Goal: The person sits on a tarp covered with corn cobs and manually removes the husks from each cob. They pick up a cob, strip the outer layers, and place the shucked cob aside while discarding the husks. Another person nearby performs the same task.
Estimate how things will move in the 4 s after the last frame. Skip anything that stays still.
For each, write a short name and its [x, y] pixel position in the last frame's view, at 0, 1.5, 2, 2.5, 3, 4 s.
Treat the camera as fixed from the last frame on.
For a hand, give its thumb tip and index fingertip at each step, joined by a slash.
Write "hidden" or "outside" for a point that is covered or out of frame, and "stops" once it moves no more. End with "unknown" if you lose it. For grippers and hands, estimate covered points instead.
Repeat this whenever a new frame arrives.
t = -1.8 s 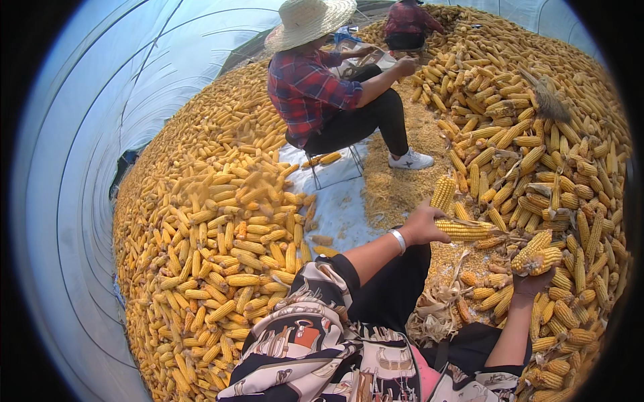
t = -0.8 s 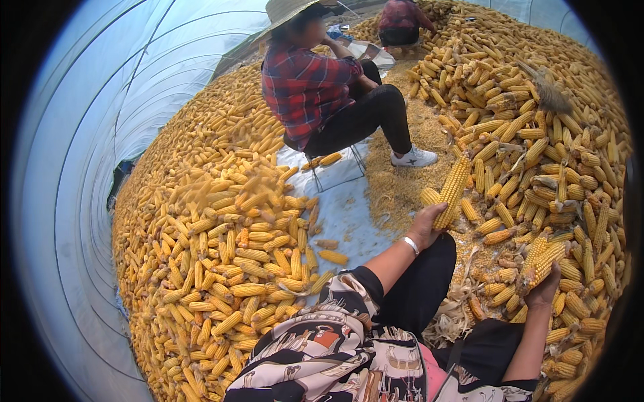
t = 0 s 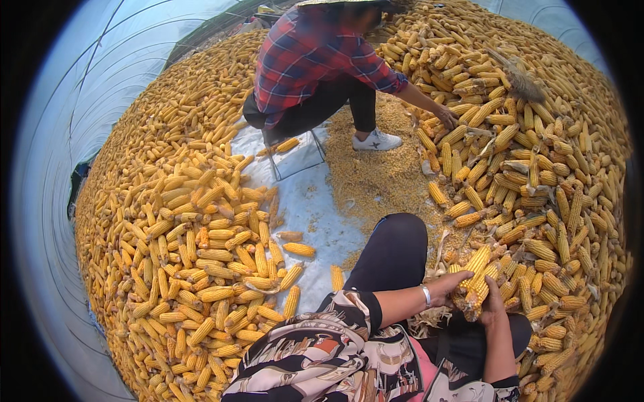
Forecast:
pair of yellow corn cobs: [465, 203] [465, 203] [465, 203] [465, 207] [468, 229] hidden
orange-yellow corn cob: [468, 219] [468, 219] [468, 219] [464, 222] [469, 243] hidden
left hand: [473, 273]/[475, 280] [442, 221]/[440, 219] [466, 202]/[470, 194] [467, 204]/[462, 207] [472, 222]/[465, 228] [335, 200]/[337, 200]
right hand: [488, 274]/[473, 275] [484, 262]/[483, 263] [464, 236]/[462, 240] [459, 216]/[457, 221] [475, 239]/[462, 235] [454, 275]/[454, 259]

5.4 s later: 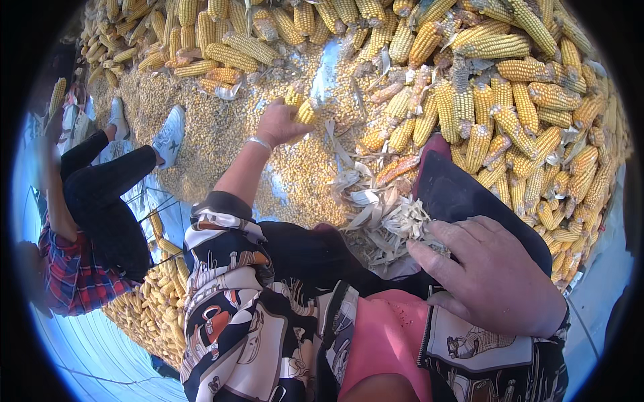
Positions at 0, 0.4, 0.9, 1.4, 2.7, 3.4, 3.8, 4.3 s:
partly bare orange corn cob: [397, 170] [397, 170] [397, 170] [403, 162] [388, 264] [389, 268] [237, 339] hidden
left hand: [307, 129]/[294, 117] [242, 326]/[233, 322] [237, 220]/[231, 219] [395, 175]/[389, 158] [378, 271]/[397, 228] [389, 286]/[391, 258] [239, 332]/[232, 318] [183, 310]/[174, 306]
right hand: [443, 300]/[421, 249] [426, 302]/[409, 269] [416, 307]/[412, 293] [431, 310]/[419, 292] [423, 256]/[410, 219] [383, 241]/[399, 213] [409, 294]/[413, 267] [412, 323]/[411, 307]

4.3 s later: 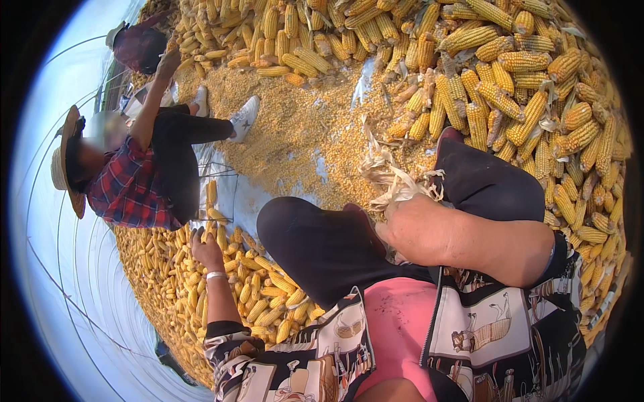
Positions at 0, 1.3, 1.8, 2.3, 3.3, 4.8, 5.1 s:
short yellow corn cob: [420, 127] [410, 122] [379, 125] [403, 116] hidden hidden hidden
left hand: [210, 236]/[203, 230] [410, 141]/[404, 138] [394, 164]/[392, 147] [375, 180]/[367, 160] [220, 296]/[226, 290] [326, 99]/[331, 99] [331, 139]/[326, 136]
right hand: [401, 252]/[400, 232] [407, 191]/[399, 168] [372, 154]/[391, 134] [383, 112]/[396, 114] [393, 243]/[386, 212] [319, 75]/[321, 79] [341, 54]/[331, 62]

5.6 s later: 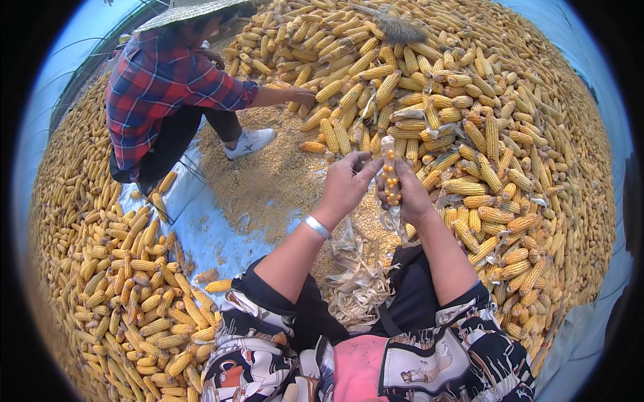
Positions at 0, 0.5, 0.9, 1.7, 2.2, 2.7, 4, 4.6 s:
thin corn cob with sparse kernels: [390, 176] [363, 169] [373, 160] [376, 152] [374, 153] [378, 153] [381, 152] [384, 151]
left hand: [384, 163]/[373, 166] [359, 135]/[347, 134] [353, 129]/[359, 130] [383, 147]/[372, 163] [376, 147]/[377, 161] [377, 147]/[376, 163] [381, 163]/[383, 170] [393, 167]/[390, 171]
right hand: [397, 159]/[380, 164] [370, 172]/[364, 181] [396, 161]/[391, 194] [394, 157]/[381, 178] [394, 157]/[382, 177] [395, 160]/[384, 178] [400, 159]/[390, 177] [403, 162]/[395, 179]

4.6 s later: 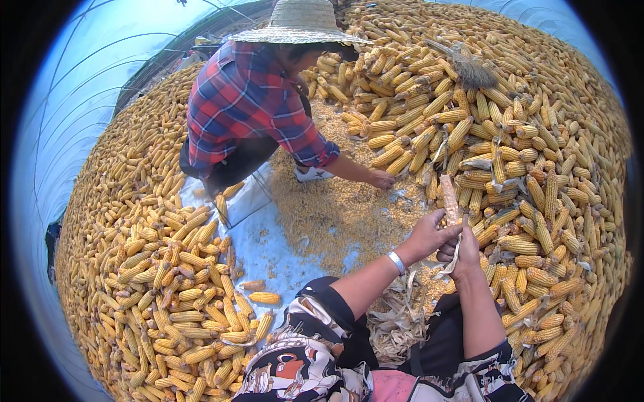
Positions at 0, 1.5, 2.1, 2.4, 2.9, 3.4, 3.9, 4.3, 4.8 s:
thin corn cob with sparse kernels: [451, 204] [414, 208] [391, 223] [331, 206] [327, 214] [341, 212] [370, 220] [392, 246] hidden
left hand: [456, 222]/[453, 225] [420, 191]/[422, 206] [399, 202]/[402, 202] [355, 220]/[328, 167] [352, 226]/[321, 167] [368, 223]/[349, 178] [370, 237]/[382, 203] [386, 254]/[397, 238] [148, 278]/[135, 265]
right hand: [466, 216]/[456, 233] [427, 222]/[420, 236] [409, 250]/[415, 225] [465, 259]/[483, 178] [455, 259]/[467, 176] [445, 255]/[457, 183] [434, 249]/[447, 197] [437, 253]/[442, 216] [441, 263]/[445, 236]

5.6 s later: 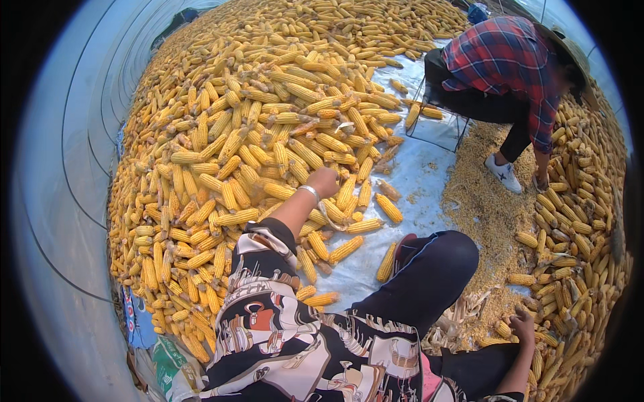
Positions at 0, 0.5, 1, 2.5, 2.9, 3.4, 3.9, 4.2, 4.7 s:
golden corn cob: [388, 208] [388, 208] [388, 208] [388, 208] [388, 208] [388, 208] [402, 197] hidden hidden
left hand: [339, 189]/[335, 181] [323, 245]/[319, 237] [317, 285]/[314, 277] [295, 102]/[290, 89] [406, 209]/[421, 195] [379, 192]/[377, 190] [405, 204]/[402, 205] [471, 204]/[466, 199] [467, 287]/[466, 285]
right hand: [511, 319]/[516, 312] [515, 296]/[519, 288] [499, 305]/[506, 293] [375, 199]/[382, 189] [387, 164]/[381, 167] [540, 299]/[539, 295] [537, 330]/[536, 326] [520, 350]/[525, 342] [508, 378]/[519, 369]

